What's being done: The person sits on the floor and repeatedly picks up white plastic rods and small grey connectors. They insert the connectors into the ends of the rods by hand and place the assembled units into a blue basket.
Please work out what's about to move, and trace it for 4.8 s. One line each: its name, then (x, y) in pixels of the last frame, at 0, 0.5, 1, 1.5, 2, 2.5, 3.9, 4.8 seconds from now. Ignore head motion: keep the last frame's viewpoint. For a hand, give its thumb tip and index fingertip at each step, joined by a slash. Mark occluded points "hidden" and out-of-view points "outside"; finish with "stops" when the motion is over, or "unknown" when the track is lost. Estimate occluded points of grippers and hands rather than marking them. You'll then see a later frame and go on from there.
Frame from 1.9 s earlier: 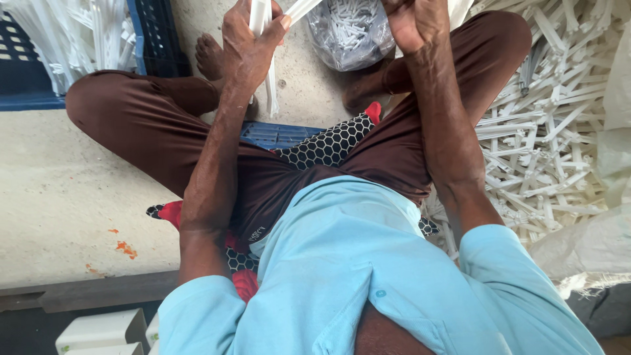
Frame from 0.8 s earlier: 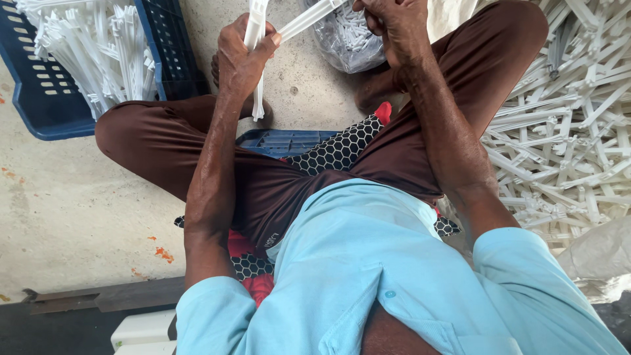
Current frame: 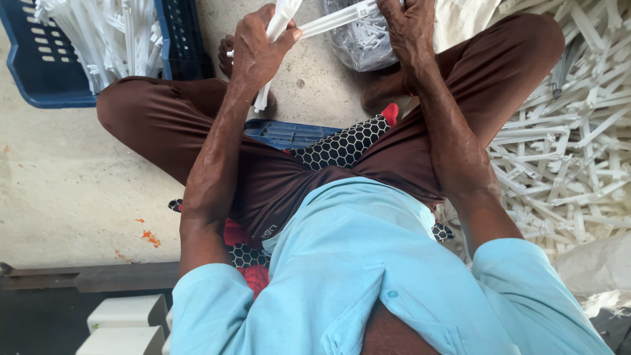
bunch of white plastic rods: (279, 28) outside outside outside (266, 6) (274, 5) (273, 6) outside
left hand: (297, 29)/(291, 23) outside outside outside (289, 8)/outside outside outside outside
right hand: outside/(387, 10) outside outside outside outside outside outside outside

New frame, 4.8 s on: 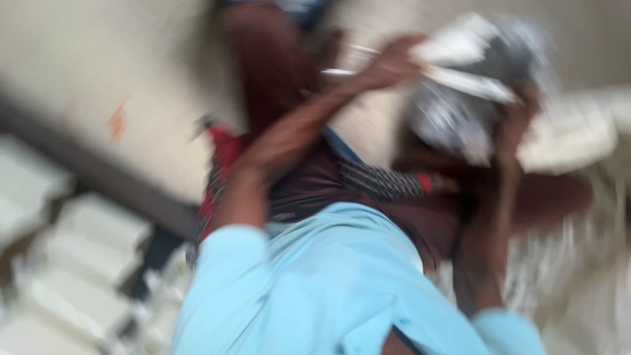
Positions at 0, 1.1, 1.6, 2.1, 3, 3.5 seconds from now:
bunch of white plastic rods: (434, 54) (413, 65) (411, 67) (412, 72) (407, 74) (407, 76)
left hand: (448, 69)/(461, 47) (423, 78)/(422, 66) (420, 80)/(419, 71) (421, 83)/(420, 72) (418, 85)/(408, 69) (413, 86)/(406, 69)
right hand: (511, 104)/(518, 91) (505, 120)/(495, 121) (498, 115)/(491, 122) (492, 114)/(484, 123) (489, 124)/(482, 119) (494, 117)/(484, 120)

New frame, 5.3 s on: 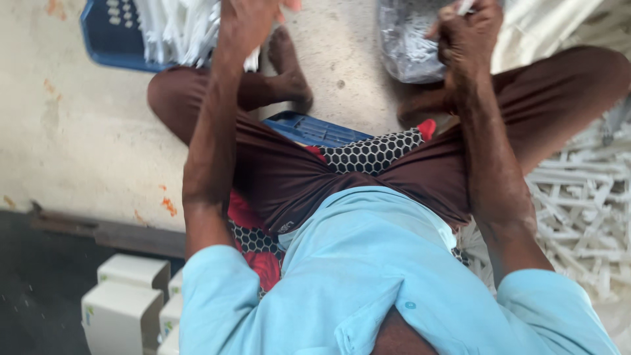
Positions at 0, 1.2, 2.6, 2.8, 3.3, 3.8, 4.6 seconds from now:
bunch of white plastic rods: hidden (346, 52) (348, 55) (351, 50) (357, 27) (356, 26) (354, 31)
left hand: outside (361, 56)/(356, 46) (365, 61)/(358, 48) (370, 61)/(362, 46) (377, 24)/(365, 5) (378, 34)/(366, 12) (380, 31)/(366, 6)
right hand: (447, 4)/(452, 9) (415, 37)/(421, 37) (421, 32)/(421, 49) (428, 36)/(436, 27) (428, 5)/(436, 22) (430, 10)/(444, 17) (424, 14)/(426, 17)

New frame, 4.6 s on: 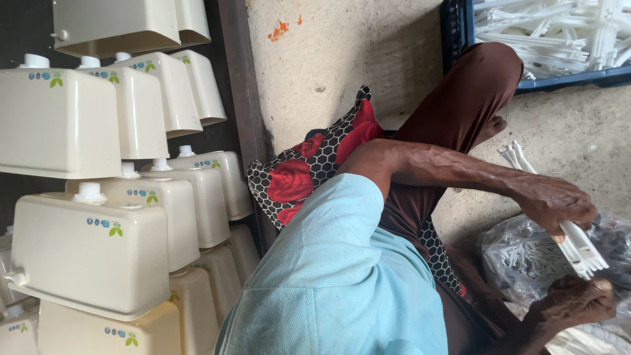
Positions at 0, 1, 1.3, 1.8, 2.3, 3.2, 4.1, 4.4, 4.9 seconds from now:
bunch of white plastic rods: (566, 229) (525, 215) (525, 216) (525, 217) (519, 213) (516, 212) hidden hidden hidden
small grey connectors: hidden hidden hidden hidden hidden hidden (548, 275) (574, 293) hidden
left hand: (575, 255)/(597, 239) (525, 233)/(530, 225) (522, 233)/(530, 224) (523, 233)/(534, 222) (515, 228)/(530, 217) (509, 223)/(529, 214) (546, 111)/(543, 95) (563, 112)/(554, 102) (580, 229)/(581, 227)
right hand: (593, 287)/(582, 284) (562, 276)/(536, 276) (558, 282)/(540, 281) (556, 279)/(539, 280) (557, 288)/(545, 276) (545, 266)/(516, 266) (545, 265)/(558, 268) (588, 284)/(584, 285) (584, 284)/(567, 279)

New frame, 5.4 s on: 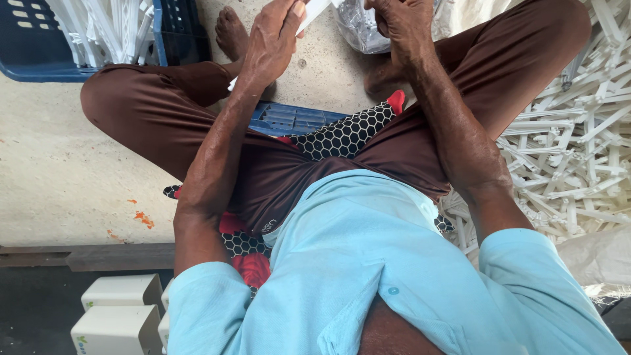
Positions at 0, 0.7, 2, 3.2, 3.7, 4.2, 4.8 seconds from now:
bunch of white plastic rods: (305, 18) (298, 25) stops
left hand: (301, 7)/(306, 4) (313, 15)/(315, 8) (321, 22)/(315, 23) (322, 23)/(308, 32) (321, 21)/(304, 34) (323, 24)/(311, 27) (325, 23)/(312, 26)
right hand: outside/(369, 9) (383, 6)/(387, 4) (377, 10)/(377, 15) (379, 9)/(377, 14) (384, 13)/(384, 7) (381, 6)/(377, 12) (381, 8)/(380, 16)

